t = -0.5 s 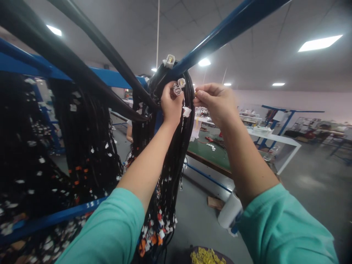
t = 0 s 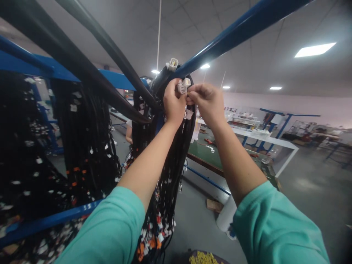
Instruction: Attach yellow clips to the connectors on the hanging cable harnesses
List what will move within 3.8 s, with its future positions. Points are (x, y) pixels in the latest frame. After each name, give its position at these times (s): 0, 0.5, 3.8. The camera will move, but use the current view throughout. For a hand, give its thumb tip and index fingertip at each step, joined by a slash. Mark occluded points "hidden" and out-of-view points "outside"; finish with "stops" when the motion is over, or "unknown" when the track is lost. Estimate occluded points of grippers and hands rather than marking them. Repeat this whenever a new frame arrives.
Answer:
right hand: (188, 90)/(188, 91) (187, 88)/(186, 92) (239, 214)/(241, 211)

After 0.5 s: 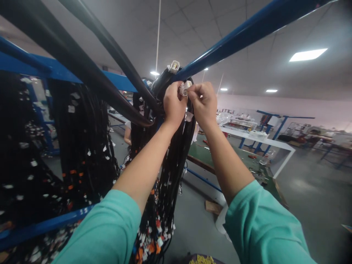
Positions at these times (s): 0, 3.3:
rounded gray-white cable connector: (184, 91) (178, 95)
left hand: (189, 90)/(186, 85) (181, 96)/(185, 88)
right hand: (189, 90)/(186, 94) (240, 217)/(241, 214)

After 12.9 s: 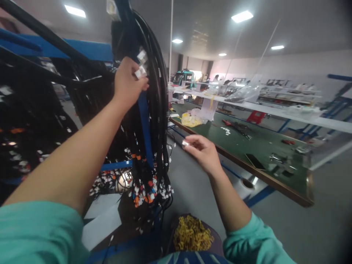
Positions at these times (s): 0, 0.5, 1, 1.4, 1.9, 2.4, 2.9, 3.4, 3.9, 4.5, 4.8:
square white cable connector: (141, 73) (144, 71) (144, 67) (141, 61) (143, 56) (139, 49) (138, 50) (140, 50) (140, 49) (142, 52) (143, 52)
small white clip: (185, 144) (170, 132) (166, 116) (165, 93) (157, 62) (158, 55) (150, 49) (146, 46) (148, 45) (148, 47) (149, 49)
left hand: (150, 80)/(143, 70) (153, 73)/(140, 60) (150, 68)/(141, 52) (147, 59)/(143, 52) (149, 59)/(145, 55) (146, 46)/(142, 41) (140, 50)/(137, 44) (142, 50)/(139, 46) (142, 49)/(139, 45) (144, 49)/(142, 44) (146, 51)/(143, 46)
right hand: (185, 150)/(187, 142) (168, 134)/(171, 127) (161, 118)/(170, 118) (157, 93)/(170, 91) (153, 62)/(160, 61) (154, 58)/(156, 55) (147, 48)/(150, 51) (148, 45)/(147, 48) (150, 45)/(148, 47) (151, 47)/(150, 47) (152, 50)/(150, 49)

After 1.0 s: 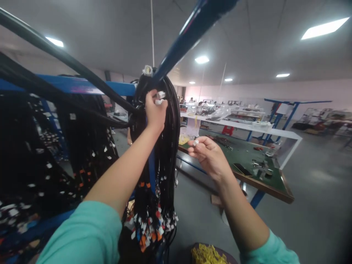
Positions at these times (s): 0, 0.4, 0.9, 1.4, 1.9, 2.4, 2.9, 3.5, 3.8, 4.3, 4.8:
square white cable connector: (159, 102) (159, 98) (160, 94) (161, 91) (159, 91) (160, 91) (161, 90) (162, 92) (163, 92) (163, 94) (164, 95)
small white clip: (196, 142) (196, 125) (187, 103) (183, 98) (173, 92) (166, 88) (167, 88) (167, 89) (168, 90) (166, 91) hidden
left hand: (165, 102)/(158, 91) (164, 96)/(161, 92) (165, 96)/(163, 93) (168, 90)/(163, 85) (162, 91)/(159, 87) (162, 91)/(159, 88) (164, 91)/(160, 87) (166, 91)/(162, 87) (166, 92)/(162, 88) (166, 93)/(163, 89) (167, 95)/(165, 91)
right hand: (195, 144)/(196, 143) (195, 126)/(197, 122) (185, 104)/(188, 102) (180, 99)/(181, 97) (171, 91)/(172, 93) (168, 88)/(165, 90) (169, 88)/(167, 89) (171, 90)/(168, 89) (171, 91)/(168, 90) (169, 92)/(166, 92) (170, 93)/(167, 94)

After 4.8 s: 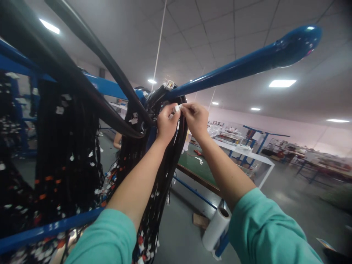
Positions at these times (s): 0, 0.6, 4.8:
right hand: (183, 108)/(180, 108) (184, 109)/(179, 108) outside

